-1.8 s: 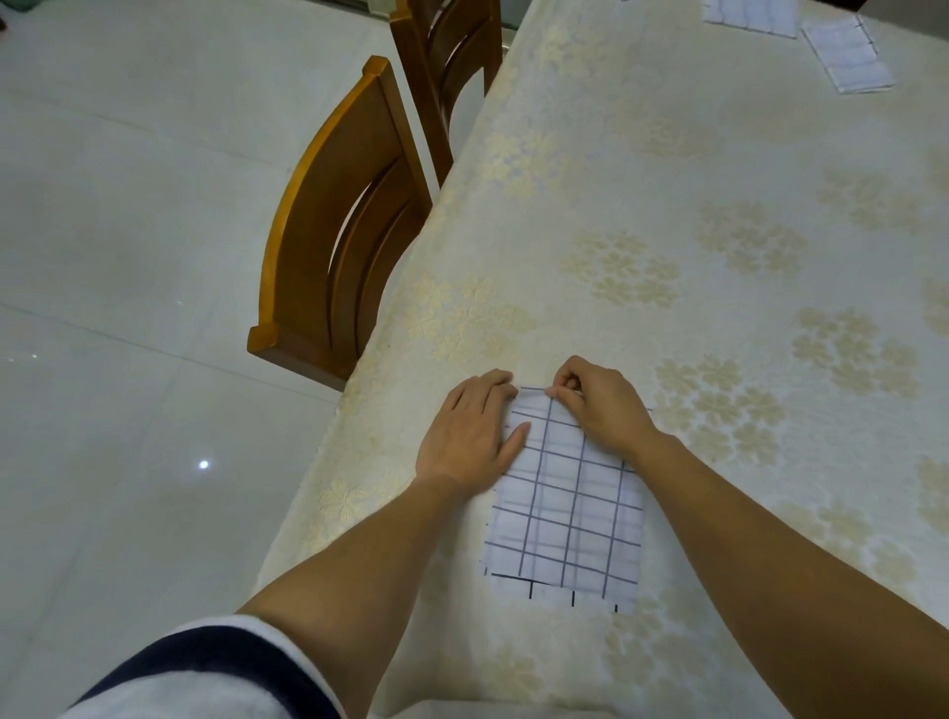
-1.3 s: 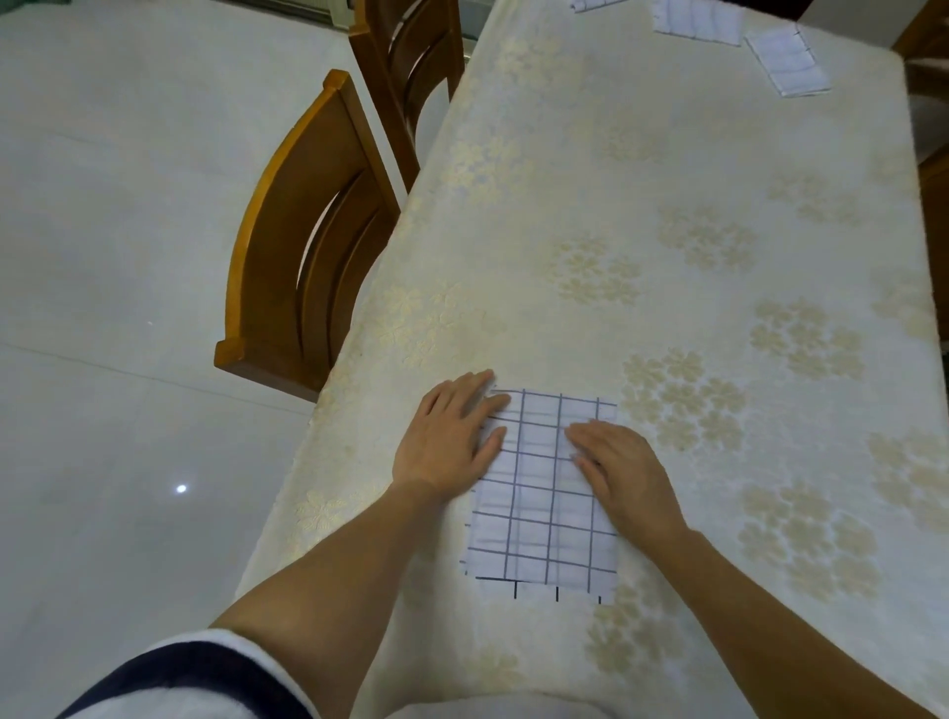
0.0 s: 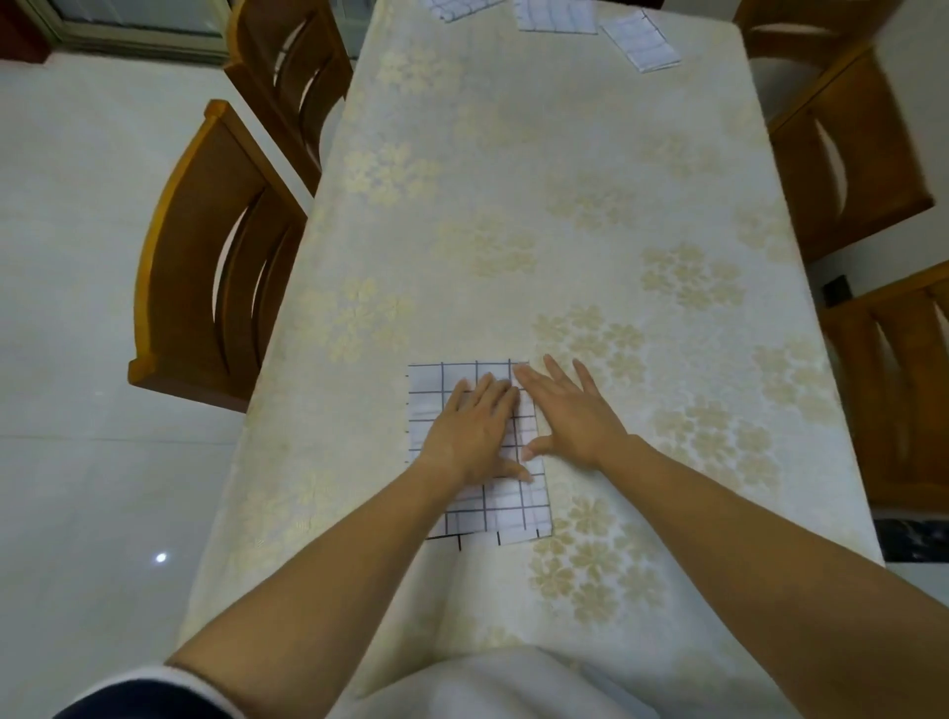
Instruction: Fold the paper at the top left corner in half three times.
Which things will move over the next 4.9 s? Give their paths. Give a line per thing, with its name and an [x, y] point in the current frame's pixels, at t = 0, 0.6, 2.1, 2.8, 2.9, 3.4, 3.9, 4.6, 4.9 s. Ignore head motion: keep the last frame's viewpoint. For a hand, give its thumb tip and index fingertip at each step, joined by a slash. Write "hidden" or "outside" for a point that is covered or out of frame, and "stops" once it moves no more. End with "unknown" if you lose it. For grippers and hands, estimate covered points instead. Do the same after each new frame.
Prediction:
white checked folded paper: [476, 449] [479, 451] [531, 459] [539, 456] [546, 455] [552, 456] [549, 455] stops
left hand: [535, 473]/[510, 380] [510, 458]/[503, 359] [488, 433]/[473, 382] [523, 452]/[521, 386] [534, 476]/[531, 388] [535, 504]/[530, 384] [532, 508]/[533, 383] [533, 505]/[529, 385] [533, 480]/[530, 394]
right hand: [519, 453]/[518, 366] [535, 543]/[534, 426] [574, 446]/[599, 402] [568, 426]/[605, 376] [556, 419]/[582, 377] [593, 438]/[600, 451] [610, 437]/[613, 452] [568, 430]/[567, 433] [592, 429]/[590, 426]

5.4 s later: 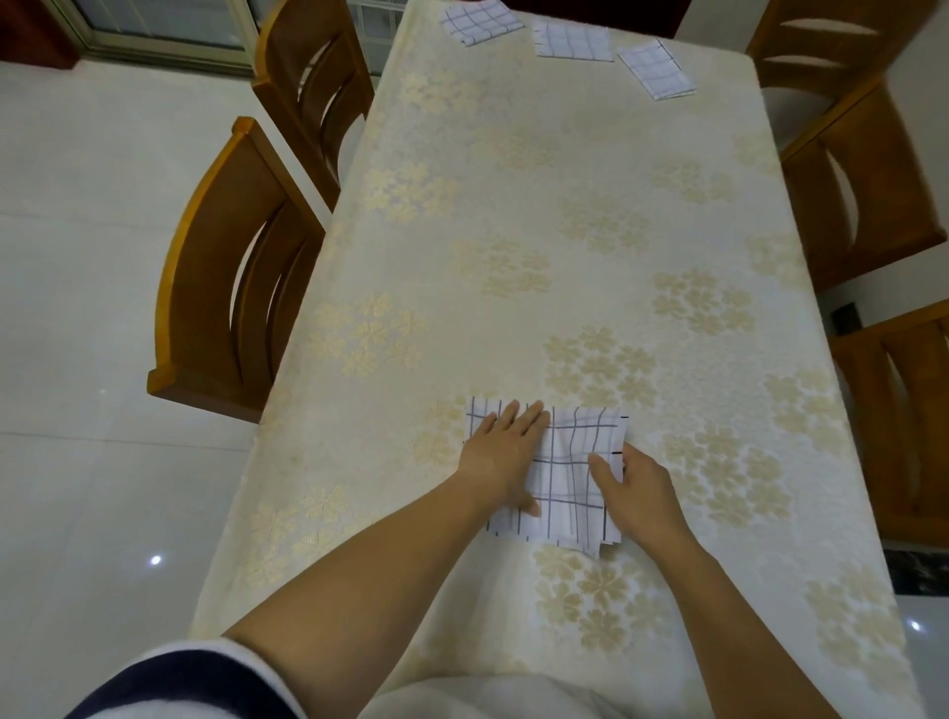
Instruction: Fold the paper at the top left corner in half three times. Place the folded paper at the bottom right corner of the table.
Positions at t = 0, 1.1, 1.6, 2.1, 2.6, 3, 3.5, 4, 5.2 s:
white checked folded paper: [550, 474] [499, 465] [501, 469] [504, 468] [516, 491] [516, 475] [513, 476] [513, 476] [536, 512]
left hand: [535, 503]/[542, 405] [483, 470]/[466, 382] [482, 474]/[475, 406] [479, 436]/[463, 387] [515, 430]/[505, 434] [478, 431]/[470, 414] [427, 454]/[417, 404] [423, 423]/[420, 379] [502, 470]/[489, 475]
right hand: [594, 454]/[589, 448] [457, 433]/[474, 465] [531, 416]/[534, 412] [523, 470]/[540, 483] [532, 442]/[549, 469] [591, 415]/[595, 415] [567, 456]/[584, 413] [589, 452]/[618, 416] [576, 503]/[582, 497]

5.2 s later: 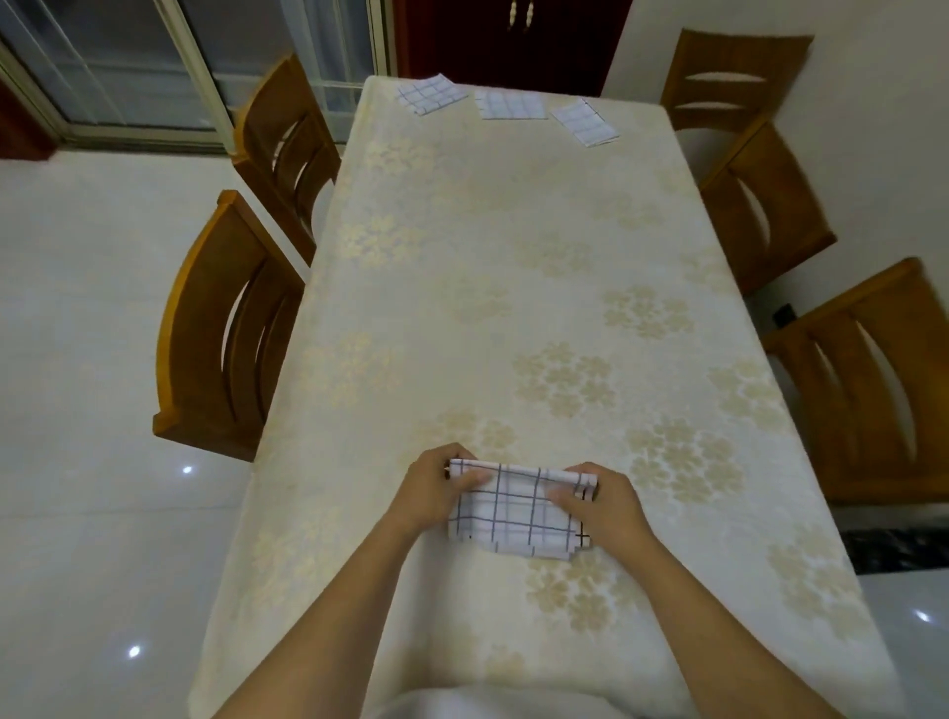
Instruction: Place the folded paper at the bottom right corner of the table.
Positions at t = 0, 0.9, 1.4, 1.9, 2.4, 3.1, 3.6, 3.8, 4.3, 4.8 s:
white checked folded paper: [520, 508] [498, 629] outside outside outside outside [71, 25] outside outside outside
left hand: [486, 474]/[475, 479] [421, 619]/[443, 621] outside outside outside outside outside/[59, 7] outside outside outside
right hand: [555, 495]/[560, 489] [544, 593]/[561, 636] [232, 699]/[229, 693] outside outside outside outside outside outside outside

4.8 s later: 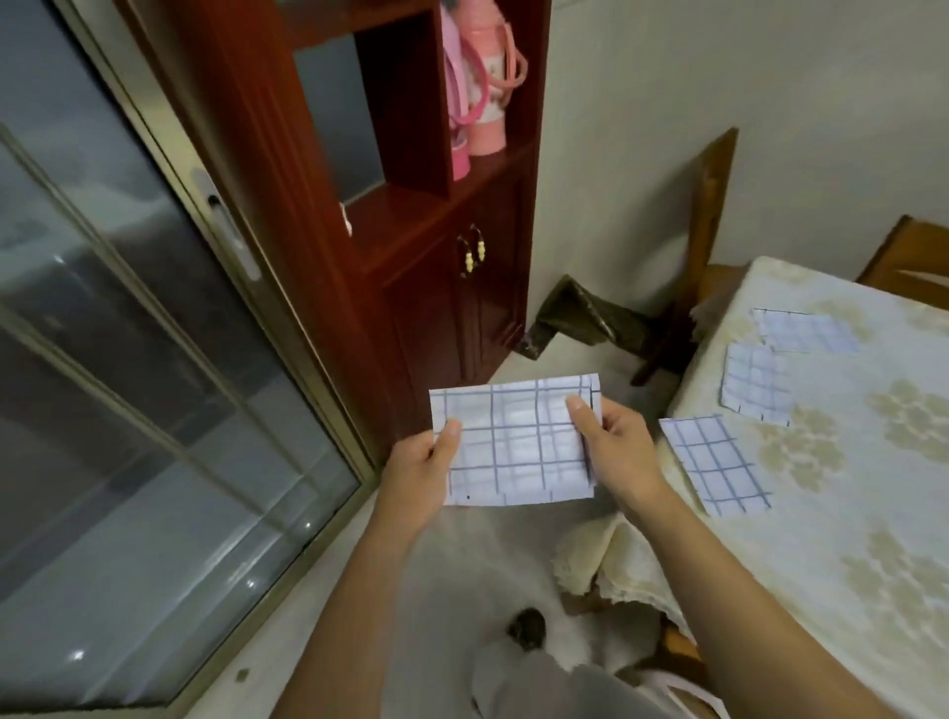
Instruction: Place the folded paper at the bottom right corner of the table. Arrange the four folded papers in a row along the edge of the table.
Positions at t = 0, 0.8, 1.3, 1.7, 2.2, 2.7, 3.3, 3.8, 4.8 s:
white checked folded paper: [516, 440] [641, 281] [688, 238] [735, 238] [791, 263] [797, 281] [800, 281] [800, 281] [799, 296]
white checked folded paper: [804, 331] [804, 331] [804, 331] [804, 331] [804, 331] [804, 331] [797, 330] [783, 328] [785, 326]
left hand: [459, 412]/[462, 461] [612, 236]/[611, 256] [668, 193]/[669, 208] [715, 212]/[720, 217] [768, 238]/[774, 242] [767, 259]/[742, 258] [781, 299]/[788, 312] [794, 309]/[803, 314] [799, 276]/[804, 276]
right hand: [571, 396]/[559, 419] [683, 258]/[669, 270] [722, 220]/[707, 226] [787, 210]/[772, 226] [839, 251]/[844, 256] [833, 284]/[860, 293] [789, 324]/[805, 344] [773, 340]/[770, 336] [797, 294]/[790, 295]

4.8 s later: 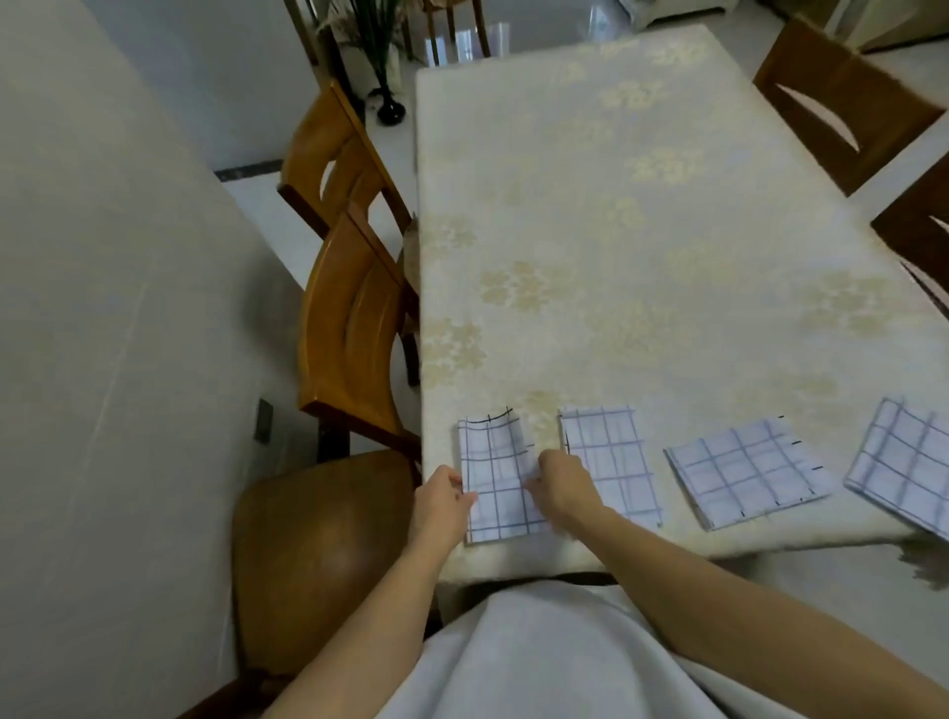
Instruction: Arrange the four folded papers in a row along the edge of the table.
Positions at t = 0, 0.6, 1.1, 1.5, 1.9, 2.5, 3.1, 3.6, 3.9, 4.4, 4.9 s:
white checked folded paper: [747, 471] [759, 471] [763, 467] [718, 450] [714, 447] [714, 447] [714, 447] [714, 447] [713, 451] [735, 451] [748, 454]
white checked folded paper: [908, 465] [908, 465] [908, 465] [908, 465] [908, 465] [874, 451] [817, 437] [849, 440] stops
left hand: [472, 489]/[464, 483] [620, 449]/[616, 437] [722, 442]/[704, 437] [689, 456]/[678, 456] [746, 452]/[731, 441] [833, 473]/[832, 480] [809, 465]/[799, 470] [775, 439]/[756, 418] [698, 466]/[693, 439] [721, 456]/[724, 438] [717, 459]/[715, 444]
right hand: [531, 477]/[542, 484] [703, 438]/[709, 428] [793, 480]/[816, 512] [755, 459]/[761, 449] [864, 419]/[872, 408] [924, 462]/[923, 444] [874, 430]/[867, 424] [839, 419]/[849, 403] [742, 456]/[748, 430] [764, 450]/[769, 428] [777, 437]/[777, 432]

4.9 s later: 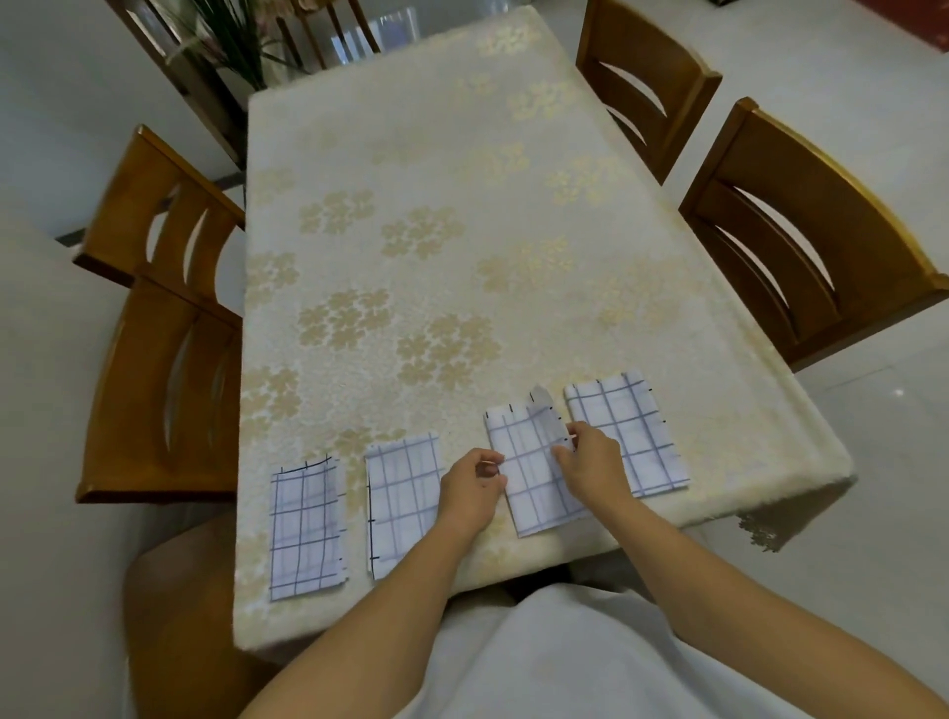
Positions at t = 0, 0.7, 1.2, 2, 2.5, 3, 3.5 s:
white checked folded paper: [307, 526] [307, 526] [307, 526] [306, 522] [338, 512] [346, 505] [338, 510]
white checked folded paper: [405, 503] [405, 503] [418, 492] [436, 484] stops
left hand: [502, 476]/[502, 461] [441, 471]/[441, 451] [383, 513]/[380, 484] [292, 551]/[262, 533] [323, 527]/[317, 502] [332, 524]/[308, 483] [378, 519]/[361, 477]
right hand: [556, 444]/[564, 436] [486, 462]/[485, 417] [408, 559]/[399, 486] [318, 589]/[295, 529] [347, 558]/[332, 511] [350, 560]/[365, 522] [434, 532]/[434, 485]

